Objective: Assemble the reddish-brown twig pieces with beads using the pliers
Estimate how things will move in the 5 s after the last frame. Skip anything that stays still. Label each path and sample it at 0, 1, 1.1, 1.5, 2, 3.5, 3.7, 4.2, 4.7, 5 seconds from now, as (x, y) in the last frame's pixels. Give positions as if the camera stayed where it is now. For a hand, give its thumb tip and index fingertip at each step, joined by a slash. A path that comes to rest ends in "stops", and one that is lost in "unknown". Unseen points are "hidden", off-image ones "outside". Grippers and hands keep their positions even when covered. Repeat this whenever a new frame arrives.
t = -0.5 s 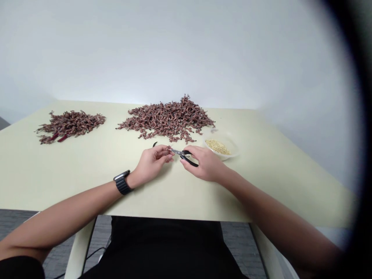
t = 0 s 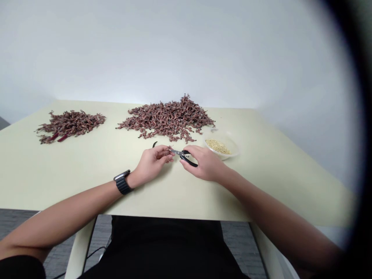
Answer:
left hand: (173, 156)/(174, 152) (161, 153)/(173, 149) (161, 152)/(172, 148) (166, 152)/(171, 152) (167, 153)/(172, 153) (169, 153)/(171, 154) (169, 154)/(171, 155) (170, 155)/(172, 155) (170, 156)/(172, 156) (165, 155)/(173, 153)
right hand: (183, 162)/(184, 156) (185, 154)/(185, 168) (185, 153)/(184, 167) (184, 161)/(185, 154) (184, 161)/(184, 154) (184, 161)/(185, 155) (184, 161)/(185, 155) (184, 162)/(184, 155) (184, 161)/(183, 154) (182, 161)/(184, 164)

